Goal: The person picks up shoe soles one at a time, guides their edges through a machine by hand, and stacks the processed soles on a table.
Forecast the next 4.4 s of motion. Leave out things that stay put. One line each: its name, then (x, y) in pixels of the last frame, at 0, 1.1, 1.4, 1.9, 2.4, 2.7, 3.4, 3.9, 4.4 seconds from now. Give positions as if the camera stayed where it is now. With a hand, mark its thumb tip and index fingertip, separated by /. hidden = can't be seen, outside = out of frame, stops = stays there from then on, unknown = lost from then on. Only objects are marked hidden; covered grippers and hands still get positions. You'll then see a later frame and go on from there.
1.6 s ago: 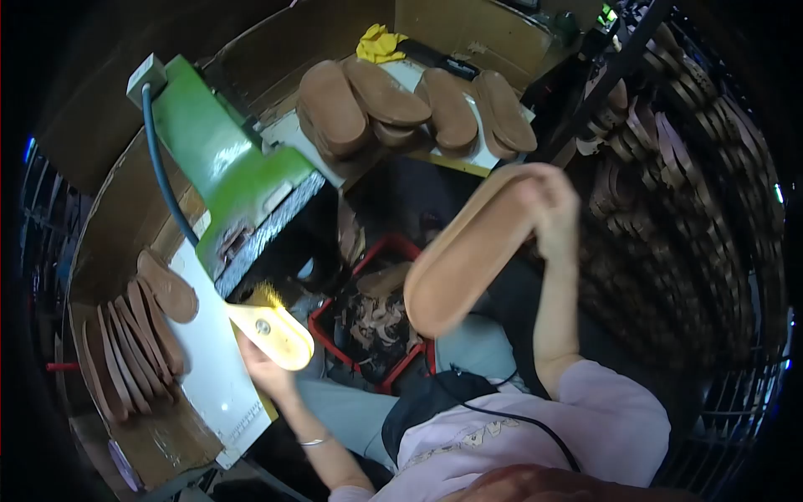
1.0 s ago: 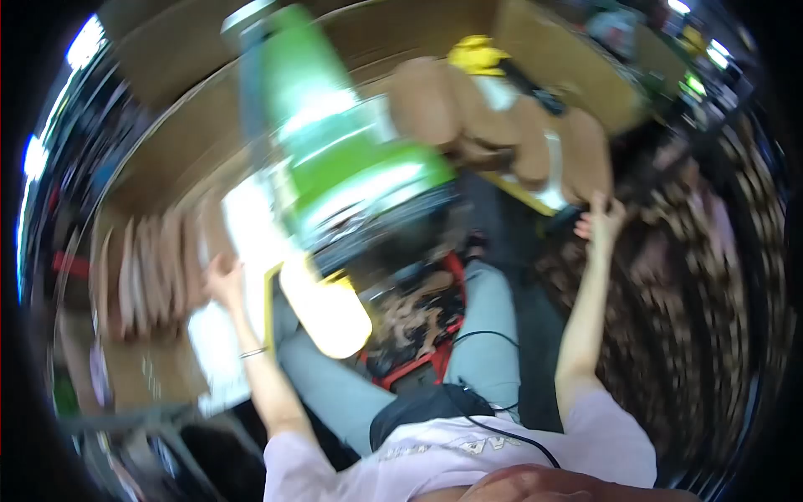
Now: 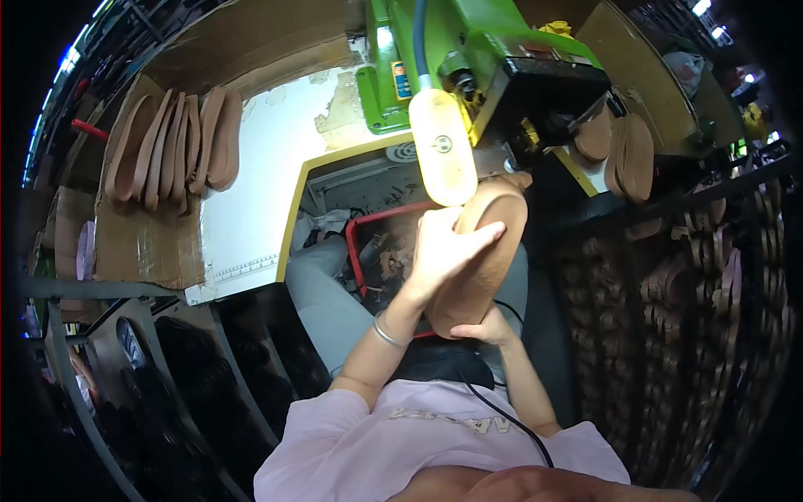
brown shoe sole: (479, 257) (530, 212) (492, 213) (416, 253) (476, 260) (504, 249) (423, 234) (447, 257) (479, 248)
left hand: (497, 231)/(486, 218) (479, 229)/(474, 203) (445, 229)/(436, 213) (364, 303)/(355, 281) (472, 221)/(467, 208) (461, 227)/(455, 216) (349, 262)/(340, 245) (447, 314)/(439, 294) (479, 234)/(470, 211)
right hand: (453, 326)/(453, 301) (600, 206)/(603, 190) (560, 179)/(563, 162) (458, 212)/(469, 195) (462, 319)/(464, 288) (543, 295)/(541, 285) (485, 210)/(501, 189) (438, 215)/(478, 194) (497, 221)/(525, 210)

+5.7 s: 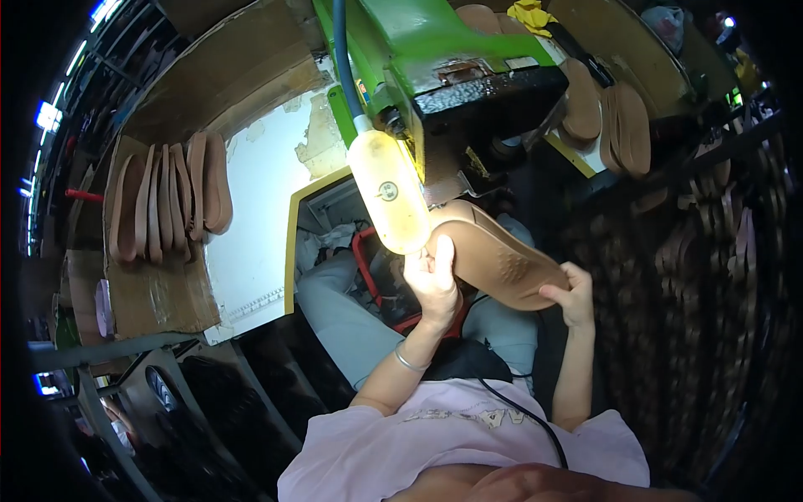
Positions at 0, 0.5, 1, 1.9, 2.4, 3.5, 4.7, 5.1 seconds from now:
brown shoe sole: (496, 257) (536, 257) (529, 253) (491, 251) (611, 244) (638, 122) (643, 128) (643, 128)
brown shoe sole: (125, 207) (125, 207) (125, 207) (125, 207) (125, 207) (125, 207) (328, 289) (480, 263)
left hand: (442, 239)/(437, 228) (480, 268)/(465, 225) (492, 230)/(475, 218) (413, 242)/(398, 222) (557, 263)/(543, 236) (250, 278)/(229, 270) (319, 314)/(284, 306) (477, 246)/(472, 234)
right hand: (541, 289)/(549, 280) (589, 248)/(587, 241) (583, 272)/(577, 257) (561, 250)/(557, 247) (624, 260)/(629, 245) (641, 147)/(629, 140) (465, 293)/(471, 239) (478, 317)/(472, 294)

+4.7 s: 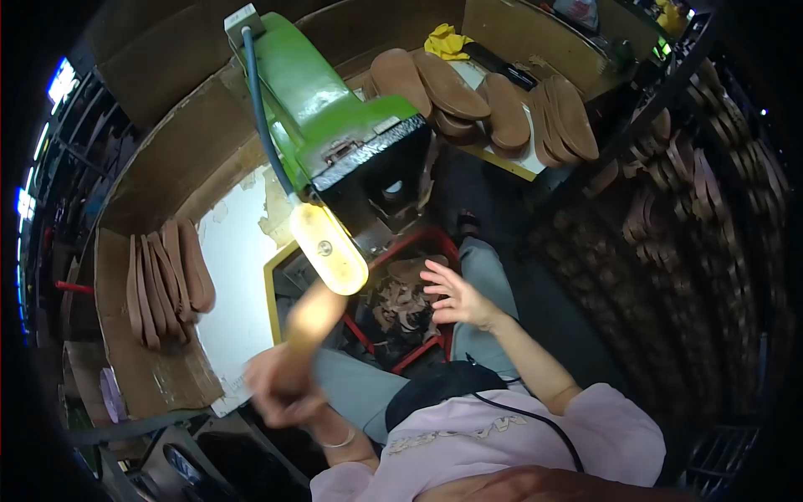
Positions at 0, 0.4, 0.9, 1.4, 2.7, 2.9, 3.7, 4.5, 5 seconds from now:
brown shoe sole: (305, 336) (442, 288) (447, 291) (470, 233) (459, 238) (421, 263) (416, 302) (430, 266) (368, 314)
left hand: (303, 359)/(272, 357) (431, 273)/(425, 263) (412, 281)/(403, 266) (422, 271)/(408, 251) (398, 277)/(391, 265) (368, 296)/(355, 276) (407, 267)/(401, 256) (378, 297)/(364, 277) (332, 359)/(321, 351)
right hand: (433, 317)/(428, 268) (454, 336)/(445, 318) (485, 336)/(481, 315) (539, 192)/(537, 176) (513, 181)/(509, 169) (472, 188)/(473, 173) (417, 256)/(432, 237) (495, 225)/(493, 211) (398, 273)/(412, 245)

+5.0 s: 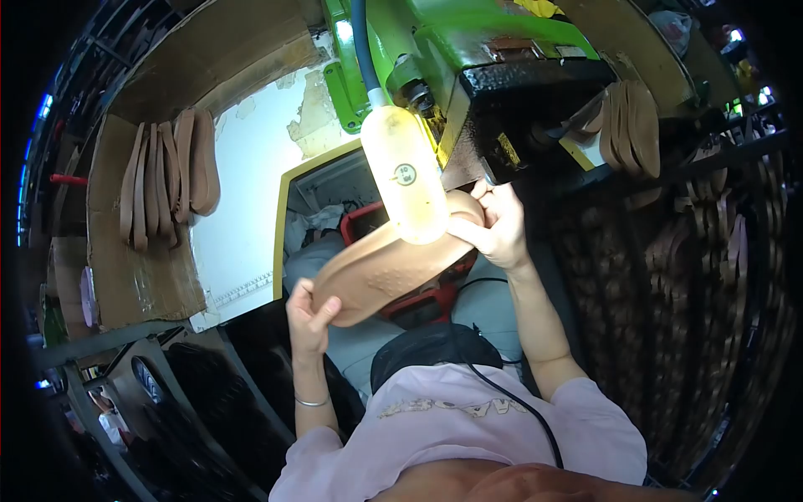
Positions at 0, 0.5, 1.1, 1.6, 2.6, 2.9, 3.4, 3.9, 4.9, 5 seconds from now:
brown shoe sole: (397, 261) (452, 266) (420, 268) (610, 93) hidden hidden hidden hidden hidden hidden
brown shoe sole: (183, 163) (183, 163) (183, 163) (185, 159) (294, 291) (396, 283) (467, 280) (490, 272) (525, 223) (515, 224)
left hand: (337, 300)/(327, 288) (445, 291)/(434, 269) (400, 267)/(388, 245) (199, 186)/(176, 194) (382, 319)/(372, 312) (364, 288)/(325, 257) (452, 228)/(444, 234) (495, 243)/(490, 231) (468, 227)/(460, 200) (462, 226)/(455, 204)
right hand: (447, 226)/(471, 199) (455, 225)/(488, 203) (441, 218)/(472, 209) (633, 150)/(637, 137) (339, 291)/(323, 268) (428, 306)/(414, 265) (481, 314)/(477, 292) (482, 320)/(479, 294) (596, 225)/(599, 216) (579, 232)/(582, 223)

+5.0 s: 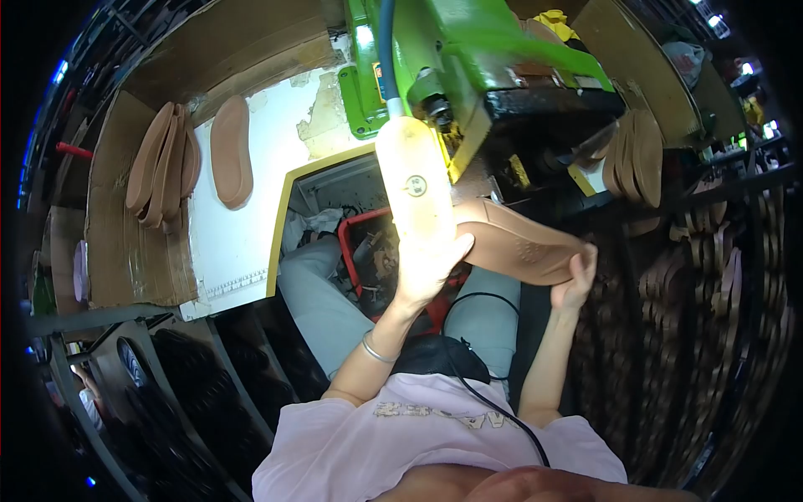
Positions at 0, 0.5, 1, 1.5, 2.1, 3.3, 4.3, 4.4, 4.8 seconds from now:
brown shoe sole: (514, 243) (495, 259) (498, 245) (485, 272) (490, 234) (477, 276) (407, 262) (406, 269) (426, 286)
left hand: (462, 240)/(457, 219) (443, 243)/(446, 226) (458, 239)/(454, 219) (436, 238)/(440, 225) (416, 244)/(409, 221) (458, 230)/(456, 217) (331, 280)/(325, 264) (327, 293)/(316, 286) (415, 322)/(407, 300)
right hand: (576, 255)/(580, 247) (550, 292)/(557, 286) (555, 262)/(563, 252) (542, 306)/(552, 300) (562, 190)/(569, 178) (457, 346)/(459, 320) (484, 225)/(493, 204) (463, 232)/(483, 208) (430, 234)/(474, 209)

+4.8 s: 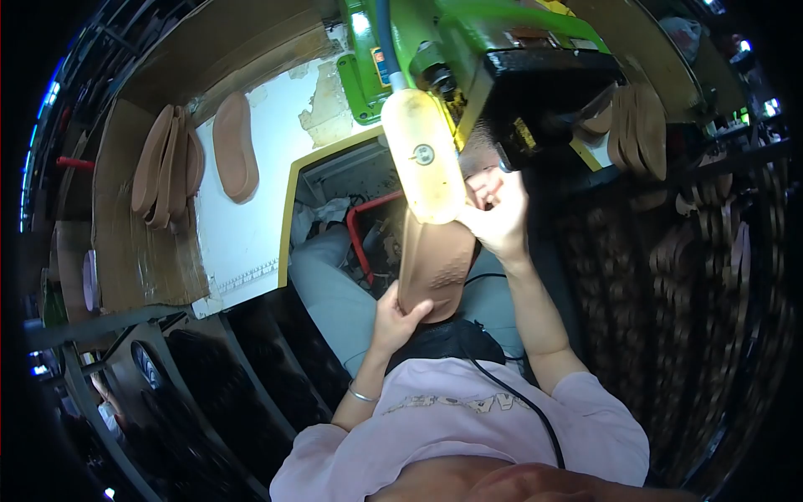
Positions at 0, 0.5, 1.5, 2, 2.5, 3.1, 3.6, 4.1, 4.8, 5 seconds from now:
brown shoe sole: (438, 257) (450, 233) (473, 256) (691, 142) (676, 139) (660, 133) stops
brown shoe sole: (235, 147) (235, 147) (235, 147) (239, 134) (288, 192) (444, 260) (475, 251) (479, 259) stops
left hand: (429, 303)/(419, 281) (437, 215)/(421, 201) (450, 257)/(438, 238) (254, 154)/(223, 152) (286, 248)/(263, 236) (411, 264)/(384, 228) (491, 199)/(486, 193) (453, 217)/(452, 203) (474, 207)/(470, 195) (455, 214)/(450, 203)
right hand: (439, 211)/(481, 185) (524, 193)/(536, 184) (479, 222)/(507, 197) (691, 199)/(694, 192) (675, 171)/(687, 189) (513, 261)/(510, 236) (461, 310)/(457, 288) (494, 320)/(494, 301) (488, 316)/(492, 291) (502, 317)/(507, 294)

